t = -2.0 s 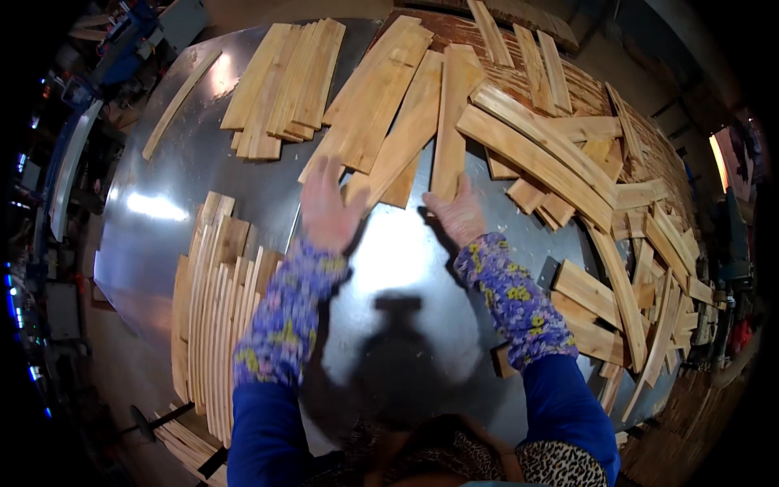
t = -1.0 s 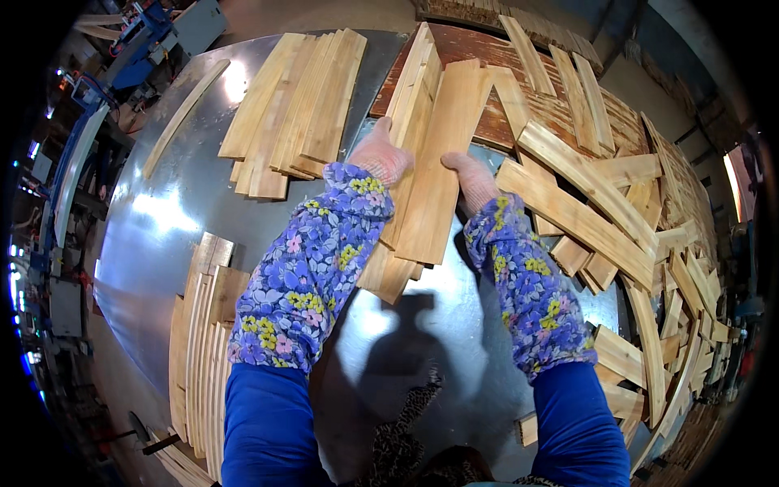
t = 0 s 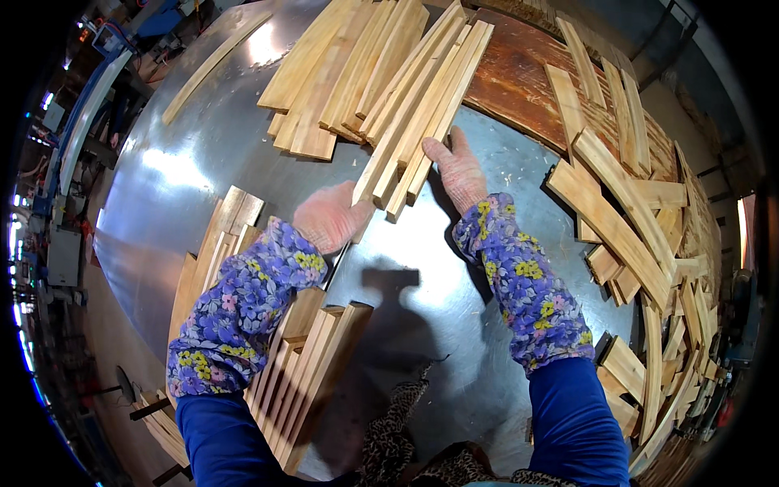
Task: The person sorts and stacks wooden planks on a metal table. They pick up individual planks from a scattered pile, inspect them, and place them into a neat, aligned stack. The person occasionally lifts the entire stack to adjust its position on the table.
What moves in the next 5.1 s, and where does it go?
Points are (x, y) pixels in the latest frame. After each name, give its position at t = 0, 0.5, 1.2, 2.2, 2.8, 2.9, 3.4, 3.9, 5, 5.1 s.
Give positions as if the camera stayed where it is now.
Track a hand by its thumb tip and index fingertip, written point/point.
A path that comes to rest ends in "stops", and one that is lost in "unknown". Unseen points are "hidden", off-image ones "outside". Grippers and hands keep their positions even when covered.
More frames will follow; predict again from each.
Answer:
bunch of wooden planks: (426, 110) (429, 109) (424, 105) (392, 108) stops
wooden plank: hidden hidden hidden (376, 315) (337, 376) (342, 373) (324, 393) (331, 392) hidden hidden
wooden plank: (570, 112) (570, 112) (570, 112) (570, 112) (570, 112) (572, 129) hidden hidden hidden hidden
bunch of wooden planks: hidden hidden hidden hidden hidden hidden hidden (683, 265) (723, 333) (718, 361)
left hand: (370, 204)/(357, 193) (390, 196)/(371, 174) (379, 171)/(369, 151) (347, 425)/(326, 400) (322, 458)/(301, 443) (322, 458)/(300, 443) (319, 463)/(298, 449) (353, 423)/(336, 399) (600, 306)/(584, 266) (566, 351)/(547, 313)
right hand: (423, 140)/(449, 128) (432, 141)/(446, 126) (423, 143)/(450, 129) (618, 263)/(635, 232) (558, 194)/(582, 160) (570, 204)/(596, 188) (500, 176)/(502, 126) (580, 227)/(596, 197) (638, 287)/(630, 287) (617, 319)/(609, 315)

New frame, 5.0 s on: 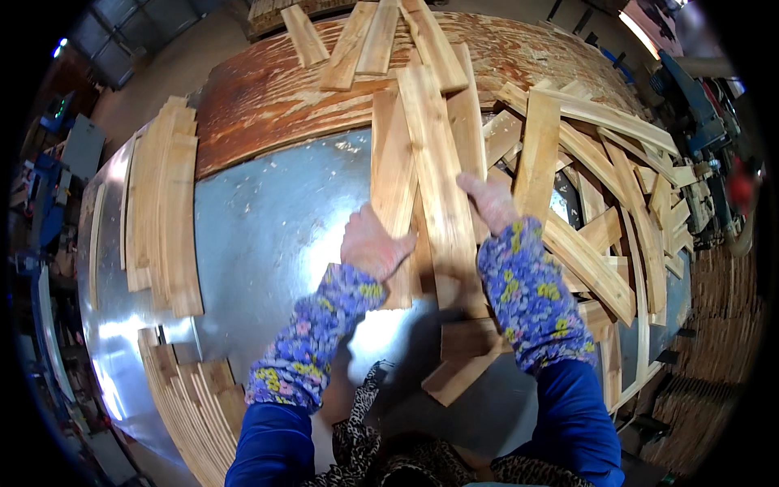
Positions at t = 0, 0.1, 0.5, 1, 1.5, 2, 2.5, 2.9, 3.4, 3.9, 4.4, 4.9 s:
bunch of wooden planks: (432, 189) (388, 272) (381, 458) outside (368, 447) (392, 388) outside outside outside (400, 432) outside (367, 451)
wooden plank: hidden hidden hidden hidden (231, 252) (188, 203) (188, 203) (188, 203) (188, 203) hidden hidden hidden
wooden plank: (435, 43) (435, 43) (435, 43) (435, 43) (435, 43) (330, 185) (166, 306) (194, 449) (291, 235) hidden hidden hidden
left hand: (413, 238)/(372, 215) (403, 304)/(363, 283) (413, 410)/(395, 387) (401, 408)/(385, 377) (212, 269)/(216, 263) (341, 211)/(344, 216) (142, 345)/(184, 302) (192, 452)/(215, 438) (299, 407)/(287, 362) (415, 403)/(393, 390) (386, 409)/(385, 391) (420, 415)/(400, 393)
right hand: (462, 180)/(465, 185) (448, 234)/(451, 231) (452, 387)/(450, 379) (419, 441)/(448, 395) (443, 430)/(470, 387) (444, 430)/(475, 390) (440, 402)/(443, 380) (302, 477)/(292, 466) (298, 366)/(308, 340) (417, 386)/(460, 344) (412, 392)/(414, 375) (436, 353)/(456, 328)

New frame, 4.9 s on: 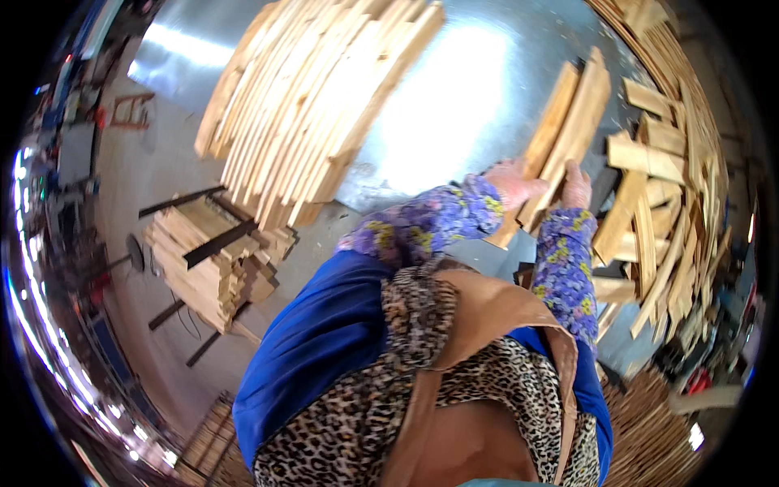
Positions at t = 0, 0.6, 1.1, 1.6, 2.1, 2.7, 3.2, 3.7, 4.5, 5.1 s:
bunch of wooden planks: (560, 140) (526, 148) (492, 122) (411, 88) hidden hidden hidden hidden hidden hidden
knotty wooden plank: hidden hidden hidden hidden (466, 88) (513, 81) (473, 86) (241, 232) (309, 413) hidden
wooden plank: (648, 158) (648, 158) (648, 158) (648, 158) (648, 158) (641, 152) (616, 109) hidden hidden (623, 147)
left hand: (540, 184)/(520, 164) (496, 168)/(495, 169) (431, 144)/(454, 161) (361, 182)/(350, 154) (446, 153)/(439, 131) (470, 102)/(441, 100) (442, 131)/(427, 135) (296, 277)/(289, 276) (306, 413)/(320, 410) (295, 303)/(277, 298)
right hand: (569, 162)/(575, 169) (546, 177)/(556, 171) (470, 173)/(485, 150) (360, 155)/(377, 149) (461, 158)/(466, 117) (607, 151)/(611, 126) (597, 129)/(599, 75) (426, 67)/(416, 77) (492, 119)/(499, 96) (605, 183)/(598, 177)

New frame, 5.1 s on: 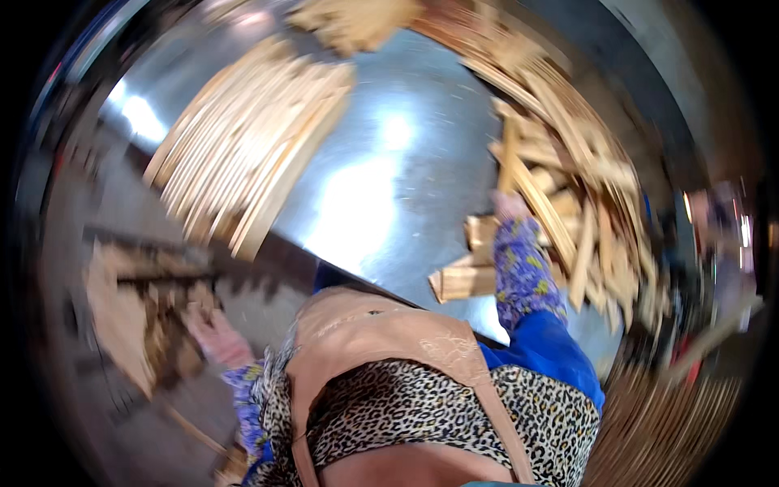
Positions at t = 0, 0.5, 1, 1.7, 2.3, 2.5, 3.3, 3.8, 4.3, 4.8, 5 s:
aligned stack of wooden planks: (253, 140) (253, 140) (253, 140) (253, 140) (266, 142) (263, 137) (264, 129) (264, 122) (277, 127) (276, 135) (279, 128)
wooden plank: (506, 158) (401, 182) (340, 157) (312, 184) hidden hidden hidden hidden hidden hidden hidden
wooden plank: (538, 201) (538, 201) (533, 199) (408, 158) (321, 162) (324, 161) (334, 147) (339, 149) hidden hidden hidden
left hand: (218, 306)/(202, 300) (399, 189)/(393, 192) (316, 181)/(308, 171) (209, 127)/(203, 123) (217, 156)/(199, 135) (215, 149)/(200, 129) (197, 141)/(201, 131) (221, 107)/(217, 105) (224, 109)/(215, 103) (231, 92)/(232, 96) (245, 86)/(254, 97)
right hand: (491, 180)/(487, 184) (370, 225)/(387, 215) (517, 226)/(532, 207) (413, 136)/(408, 150) (327, 158)/(349, 160) (329, 161)/(349, 157) (332, 161)/(354, 162) (335, 164)/(360, 164) (337, 157)/(348, 159) (361, 145)/(359, 146) (369, 147)/(360, 146)

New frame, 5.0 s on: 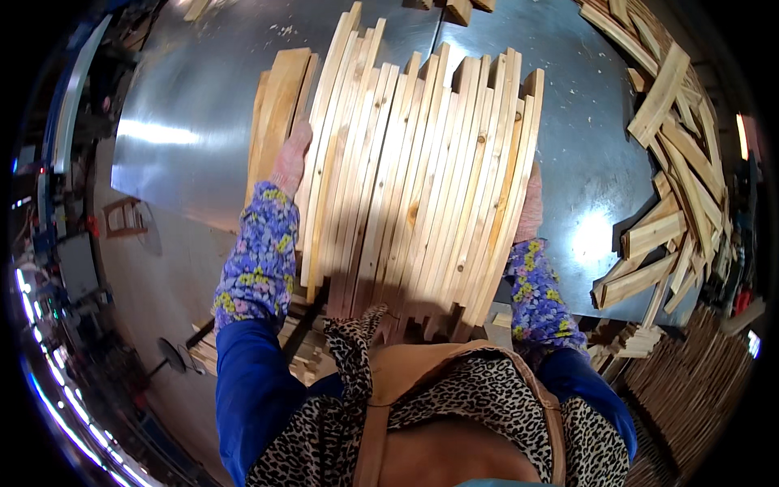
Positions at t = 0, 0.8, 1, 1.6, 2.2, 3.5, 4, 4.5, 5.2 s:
aligned stack of wooden planks: (414, 183) (515, 83) (617, 5) (449, 169) (422, 174) (400, 158) stops
wooden plank: hidden hidden hidden hidden hidden (594, 165) (485, 145) (486, 170) hidden
wooden plank: hidden hidden hidden hidden hidden (649, 83) (640, 94) (556, 128) (505, 143)
wooden plank: hidden hidden hidden hidden hidden (680, 97) (680, 97) (666, 68) (650, 111)
wooden plank: hidden hidden hidden hidden hidden (628, 50) (628, 50) (628, 50) (613, 85)
left hand: (310, 123)/(326, 124) outside unknown
right hand: (532, 173)/(509, 160) (706, 193)/(689, 140) (733, 128)/(712, 88) (553, 189)/(532, 177) (490, 200)/(498, 195) (586, 246)/(571, 238) (607, 111)/(599, 118) (655, 97)/(665, 89) (631, 148)/(638, 117)

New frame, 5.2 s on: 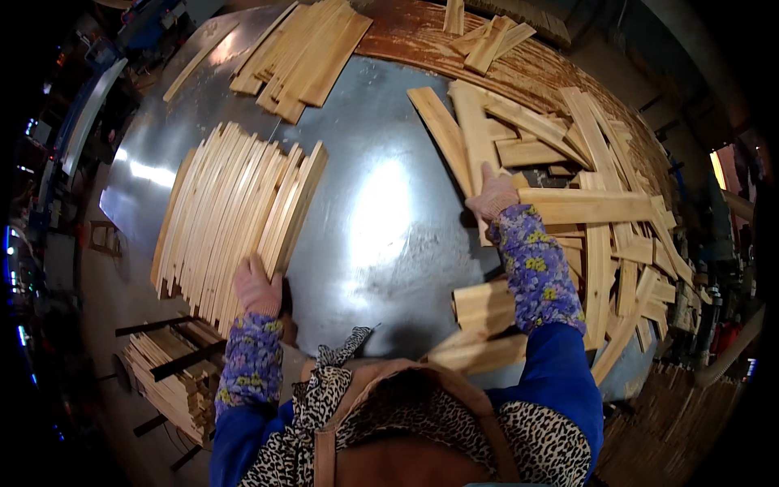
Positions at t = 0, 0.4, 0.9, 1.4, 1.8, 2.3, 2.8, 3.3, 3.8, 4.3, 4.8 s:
wooden plank: (298, 213) (284, 254) hidden hidden hidden hidden hidden hidden hidden hidden hidden
wooden plank: (478, 152) (366, 271) (350, 215) hidden hidden hidden hidden hidden hidden hidden hidden
wooden plank: (447, 140) (359, 214) (308, 241) hidden hidden hidden hidden hidden hidden hidden hidden
wooden plank: hidden hidden hidden hidden (558, 233) (429, 239) (310, 266) hidden hidden hidden hidden
wooden plank: (584, 207) (584, 207) (584, 207) (584, 207) (584, 207) (590, 229) (413, 221) (306, 238) hidden hidden hidden
wooden plank: hidden hidden hidden (598, 281) (598, 281) (598, 281) (598, 281) (515, 244) (317, 256) (314, 256) hidden
wooden plank: hidden hidden hidden (533, 230) (533, 230) (533, 230) (533, 230) (533, 230) (533, 230) (415, 237) (327, 252)
wooden plank: hidden hidden hidden (561, 283) (561, 283) (561, 283) (561, 283) (561, 283) (561, 283) (561, 283) (449, 244)
left hand: (277, 274)/(257, 254) (363, 292)/(372, 294) (284, 300)/(274, 274) (284, 301)/(270, 277) (425, 293)/(417, 272) (398, 287)/(393, 284) (409, 302)/(398, 287) (297, 306)/(285, 294) (303, 315)/(285, 289) (305, 321)/(284, 294) (304, 323)/(285, 291)
right hand: (475, 204)/(492, 168) (372, 302)/(370, 281) (344, 250)/(379, 226) (366, 278)/(381, 257) (499, 297)/(527, 275) (588, 249)/(612, 241) (424, 283)/(429, 260) (541, 292)/(556, 272) (320, 335)/(320, 320) (406, 231)/(421, 232) (456, 269)/(477, 236)

